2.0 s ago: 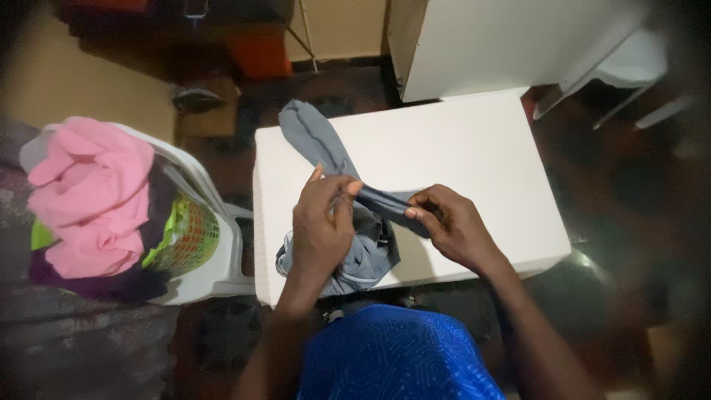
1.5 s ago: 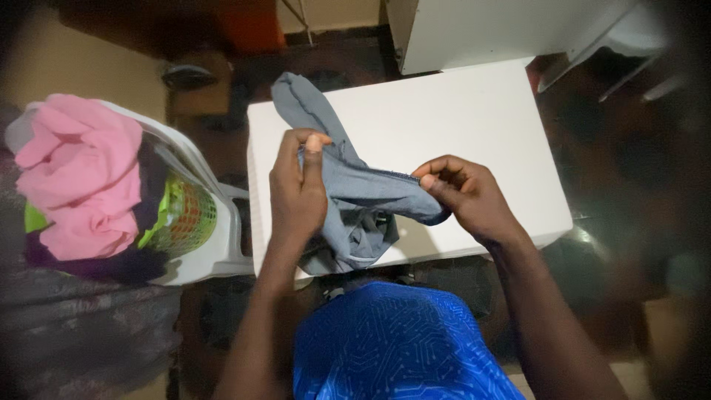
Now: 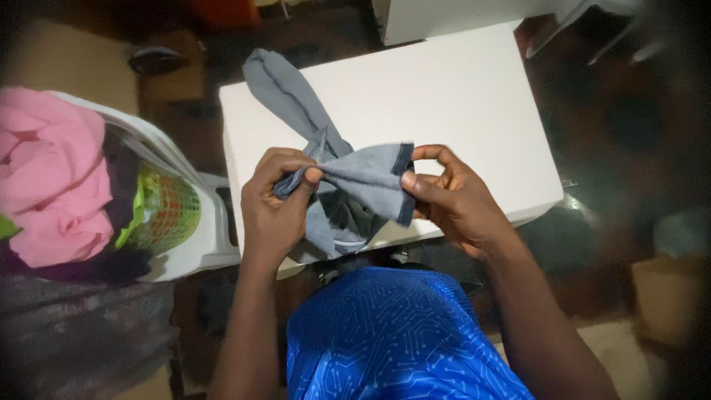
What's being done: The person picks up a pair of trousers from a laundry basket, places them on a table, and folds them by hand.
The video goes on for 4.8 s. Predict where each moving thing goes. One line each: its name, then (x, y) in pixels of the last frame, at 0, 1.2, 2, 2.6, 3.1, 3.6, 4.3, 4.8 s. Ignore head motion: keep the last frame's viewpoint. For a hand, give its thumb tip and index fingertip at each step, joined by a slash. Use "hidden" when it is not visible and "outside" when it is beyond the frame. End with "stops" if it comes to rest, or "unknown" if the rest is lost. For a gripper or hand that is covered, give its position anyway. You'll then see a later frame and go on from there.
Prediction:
grey trousers: (337, 176) (329, 171) (338, 174) (338, 182) (351, 179) (353, 164) (344, 170) (357, 157)
left hand: (322, 171)/(316, 170) (333, 192)/(337, 163) (313, 195)/(310, 175) (338, 166)/(331, 152) (328, 155)/(329, 134) (294, 218)/(259, 197) (246, 171)/(247, 169) (364, 192)/(344, 172)
right hand: (407, 181)/(410, 155) (379, 202)/(391, 165) (418, 179)/(429, 152) (405, 159)/(404, 159) (440, 141)/(434, 141) (604, 111)/(605, 107) (403, 181)/(402, 183) (407, 153)/(409, 162)

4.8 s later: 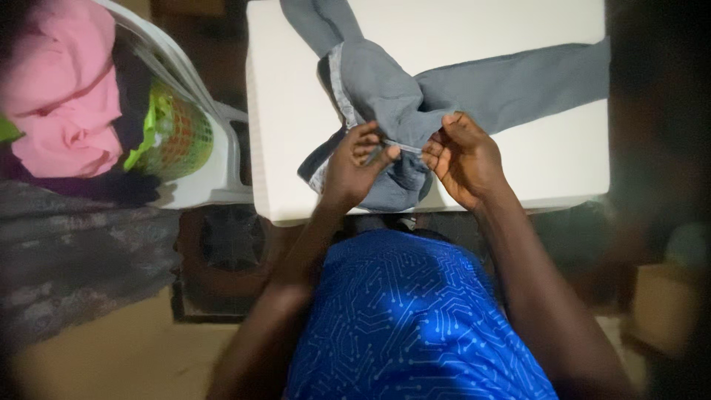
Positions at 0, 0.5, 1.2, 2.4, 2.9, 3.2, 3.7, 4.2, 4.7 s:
grey trousers: (394, 111) (397, 122) (455, 100) (419, 107) (419, 124) (414, 131) (414, 132) (407, 99) (415, 124)
left hand: (394, 152)/(375, 127) (425, 132)/(399, 129) (446, 80)/(375, 93) (378, 99)/(354, 123) (401, 100)/(377, 102) (414, 104)/(396, 77) (420, 117)/(419, 108) (341, 66)/(380, 72) (337, 73)/(370, 85)
right hand: (452, 115)/(452, 126) (435, 108)/(436, 106) (498, 3)/(493, 20) (466, 122)/(481, 153) (470, 91)/(479, 69) (464, 75)/(460, 57) (456, 72)/(448, 71) (439, 135)/(468, 105) (529, 78)/(529, 53)

